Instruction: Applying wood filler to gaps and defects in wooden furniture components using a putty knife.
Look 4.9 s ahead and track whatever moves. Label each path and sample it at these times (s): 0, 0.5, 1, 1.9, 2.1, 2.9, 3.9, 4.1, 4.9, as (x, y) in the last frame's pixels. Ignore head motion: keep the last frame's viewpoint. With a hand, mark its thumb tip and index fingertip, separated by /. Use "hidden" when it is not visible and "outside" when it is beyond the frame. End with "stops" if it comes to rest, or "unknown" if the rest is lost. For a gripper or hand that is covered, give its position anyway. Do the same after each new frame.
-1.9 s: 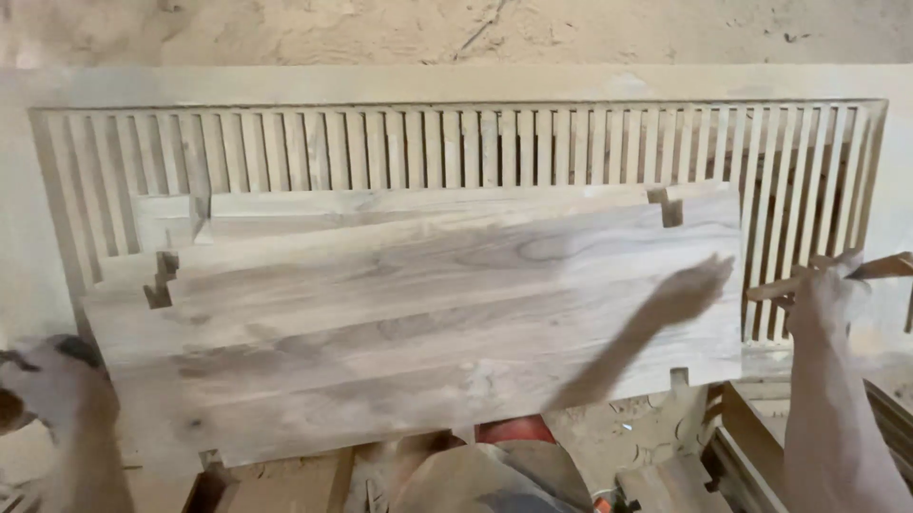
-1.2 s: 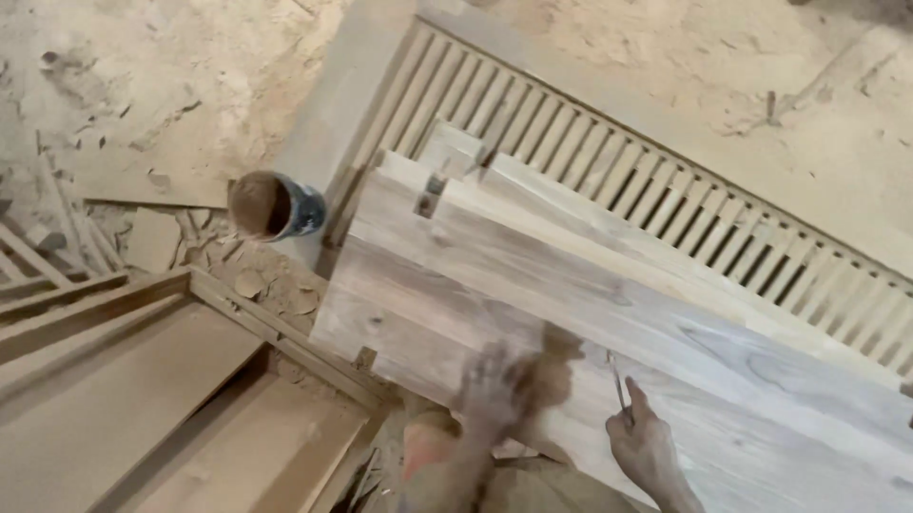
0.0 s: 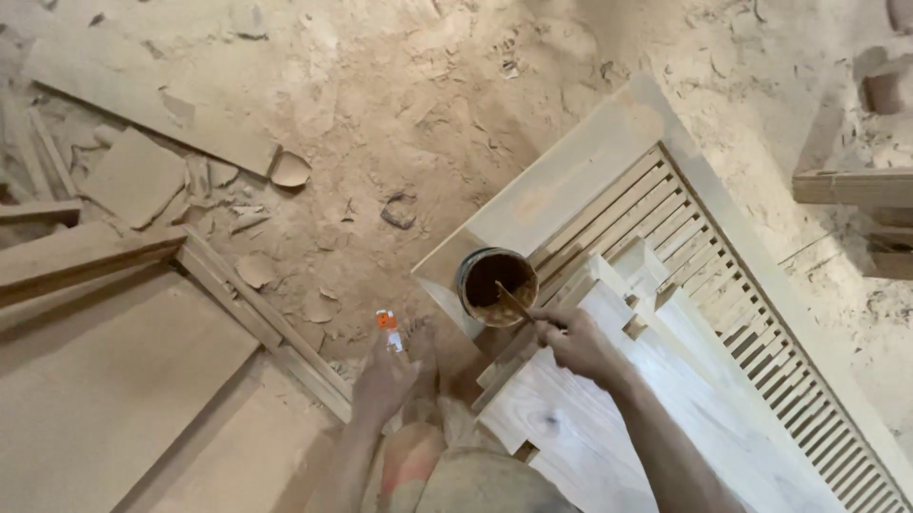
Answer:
round can of brown wood filler: (496, 286) (527, 311) (501, 333) (412, 357) (396, 354) (344, 386) outside outside (525, 510)
putty knife: (522, 308) (517, 337) (618, 402) (658, 443) (630, 423) (536, 342) (586, 502) (586, 507) outside
left hand: (418, 366)/(380, 328) (518, 348)/(524, 274) (518, 372)/(480, 312) (436, 390)/(384, 329) (417, 386)/(362, 338) (374, 408)/(315, 358) outside outside outside/(526, 474)
right hand: (541, 326)/(527, 315) (532, 363)/(520, 342) (602, 416)/(622, 400) (675, 474)/(662, 453) (637, 455)/(629, 407) (513, 358)/(538, 350) outside/(580, 484) outside outside

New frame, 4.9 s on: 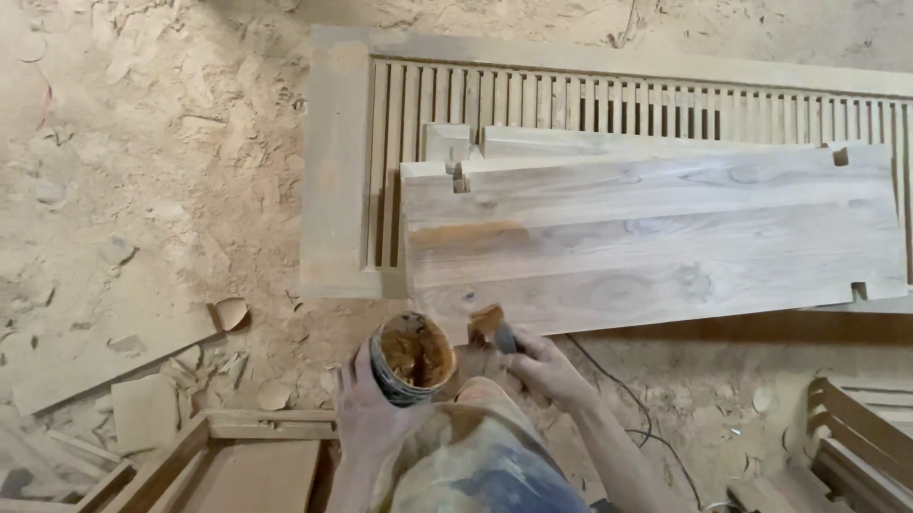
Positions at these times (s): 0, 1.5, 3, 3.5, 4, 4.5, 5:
round can of brown wood filler: (411, 359) (219, 354) hidden hidden hidden (440, 369) (610, 332)
putty knife: (496, 332) (433, 293) (555, 295) (592, 280) (468, 317) (456, 381) (640, 358)
left hand: (431, 395)/(373, 335) (244, 386)/(181, 339) unknown
right hand: (506, 360)/(493, 336) (427, 307)/(440, 306) (549, 305)/(558, 294) (573, 295)/(571, 293) (468, 329)/(466, 317) (471, 405)/(472, 403) (649, 373)/(630, 349)

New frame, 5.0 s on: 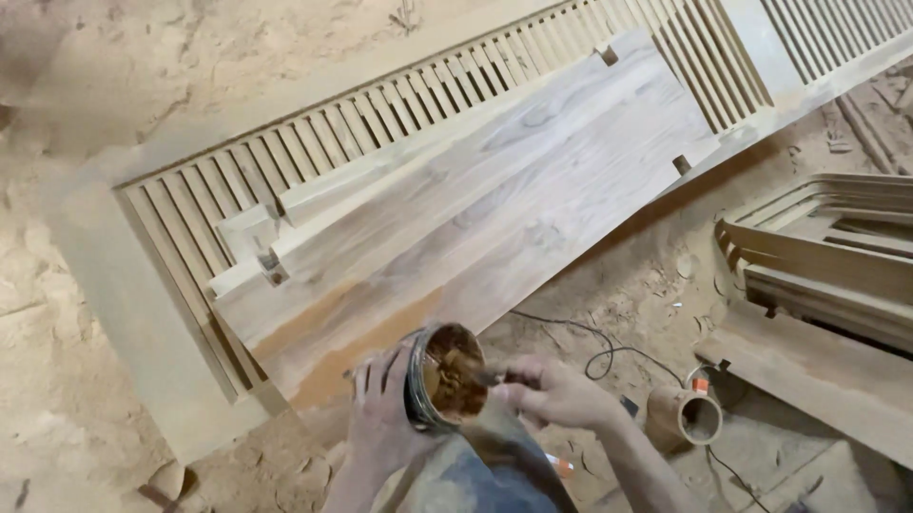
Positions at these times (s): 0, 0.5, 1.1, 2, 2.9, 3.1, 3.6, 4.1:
round can of brown wood filler: (442, 376) (384, 351) (356, 400) (288, 475) (425, 361) (462, 326) (437, 341) (389, 374)
putty knife: (488, 376) (495, 299) (490, 252) (431, 302) (546, 205) (534, 235) (554, 203) (524, 218)
left hand: (451, 428)/(410, 347) (422, 391)/(342, 351) (400, 417)/(321, 402) (336, 478)/(273, 462) (453, 386)/(369, 356) (483, 362)/(412, 310) (469, 357)/(389, 335) (425, 389)/(346, 375)
right hand: (499, 390)/(479, 369) (500, 328)/(499, 297) (484, 269)/(484, 267) (447, 308)/(447, 305) (556, 224)/(545, 202) (528, 247)/(534, 238) (551, 220)/(547, 217) (533, 239)/(525, 230)

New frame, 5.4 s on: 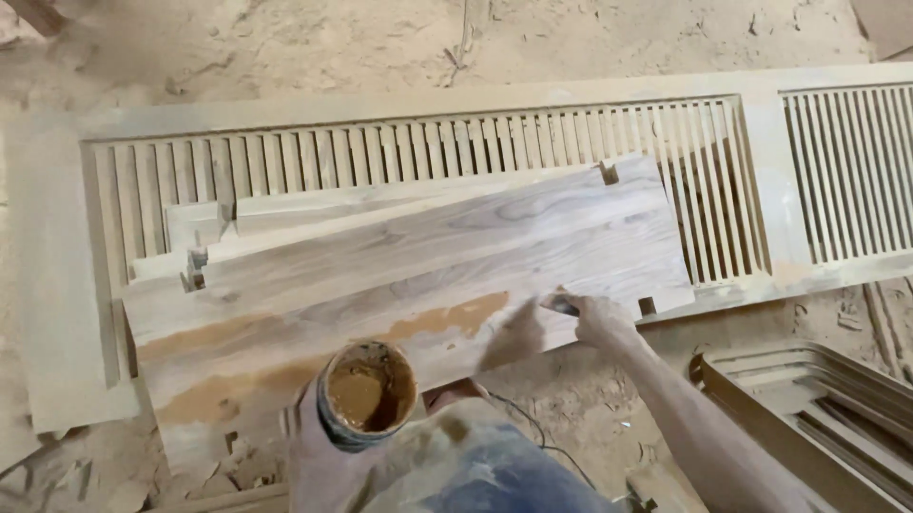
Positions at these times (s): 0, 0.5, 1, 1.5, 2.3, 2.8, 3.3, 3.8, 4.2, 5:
round can of brown wood filler: (365, 395) (467, 444) (468, 474) (471, 406) (414, 396) (362, 442) (365, 420) (336, 462) (344, 433) (515, 320)
putty knife: (559, 304) (539, 376) (504, 502) (528, 448) (549, 324) (495, 301) (513, 331) (518, 311) (592, 329) (634, 306)
left hand: (381, 432)/(312, 374) (474, 481)/(464, 408) outside/(436, 436) (486, 450)/(442, 374) (451, 417)/(378, 385) (406, 455)/(331, 428) (405, 438)/(319, 428) (376, 487)/(289, 473) (382, 459)/(306, 428) (547, 342)/(493, 299)
right hand: (579, 321)/(563, 302) (504, 462)/(508, 456) outside/(491, 484) (542, 471)/(524, 458) (548, 337)/(557, 310) (479, 316)/(489, 302) (528, 360)/(524, 339) (524, 334)/(522, 318) (605, 358)/(598, 323) (631, 327)/(649, 303)

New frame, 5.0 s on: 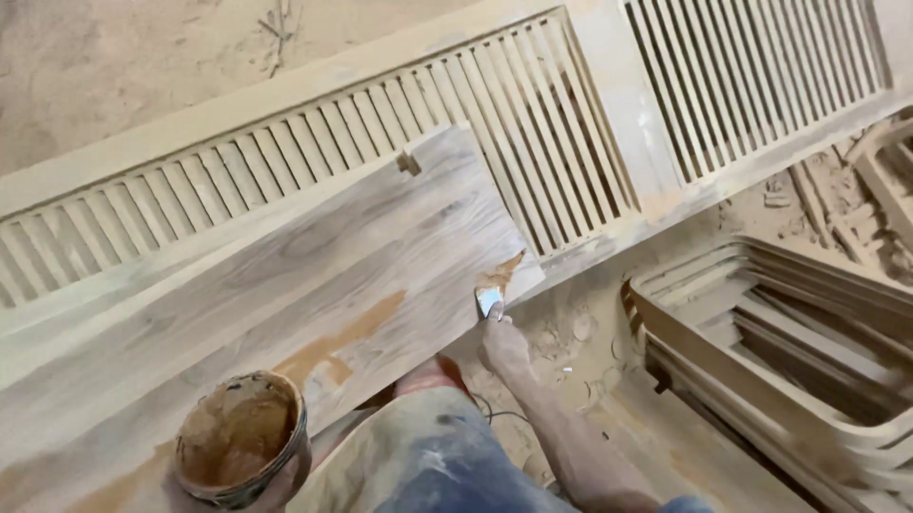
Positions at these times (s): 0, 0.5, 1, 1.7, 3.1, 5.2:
round can of brown wood filler: (241, 439) (253, 413) (231, 411) (246, 418) (236, 439) hidden
putty knife: (491, 304) (538, 279) (534, 273) (492, 276) (483, 252) (248, 491)
left hand: (280, 458)/(219, 416) (294, 438)/(258, 389) (290, 433)/(225, 404) (300, 432)/(202, 427) (298, 456)/(224, 434) unknown
right hand: (490, 328)/(506, 295) (549, 290)/(550, 292) (543, 284)/(537, 261) (502, 285)/(491, 266) (503, 258)/(507, 259) (284, 499)/(266, 464)

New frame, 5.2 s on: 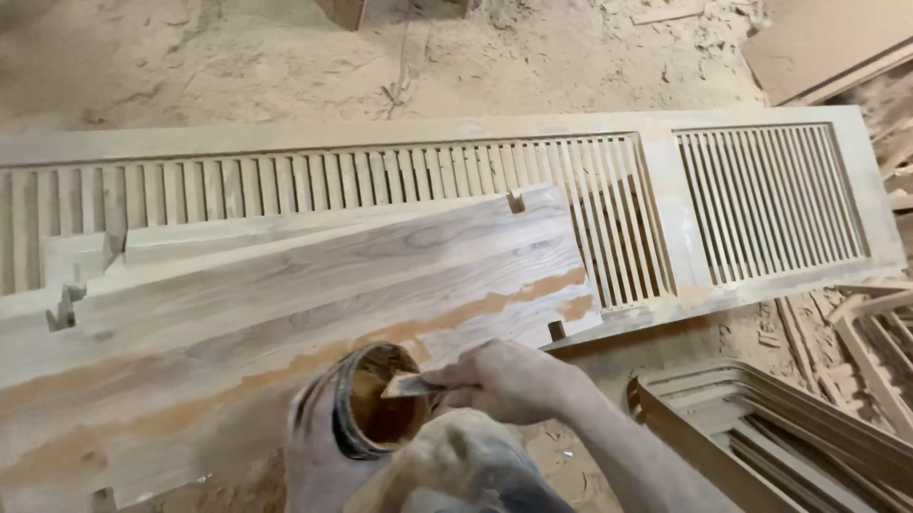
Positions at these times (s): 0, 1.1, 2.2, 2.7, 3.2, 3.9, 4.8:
round can of brown wood filler: hidden (511, 293) (464, 307) (434, 333) (391, 382) outside (362, 399)
putty knife: (414, 385) (576, 263) (583, 250) (534, 262) (475, 279) (389, 297) (523, 252)
right hand: (449, 394)/(428, 369) (589, 286)/(577, 283) (606, 262)/(591, 258) (551, 272)/(528, 260) (486, 302)/(482, 276) (392, 335)/(388, 304) (541, 258)/(523, 255)

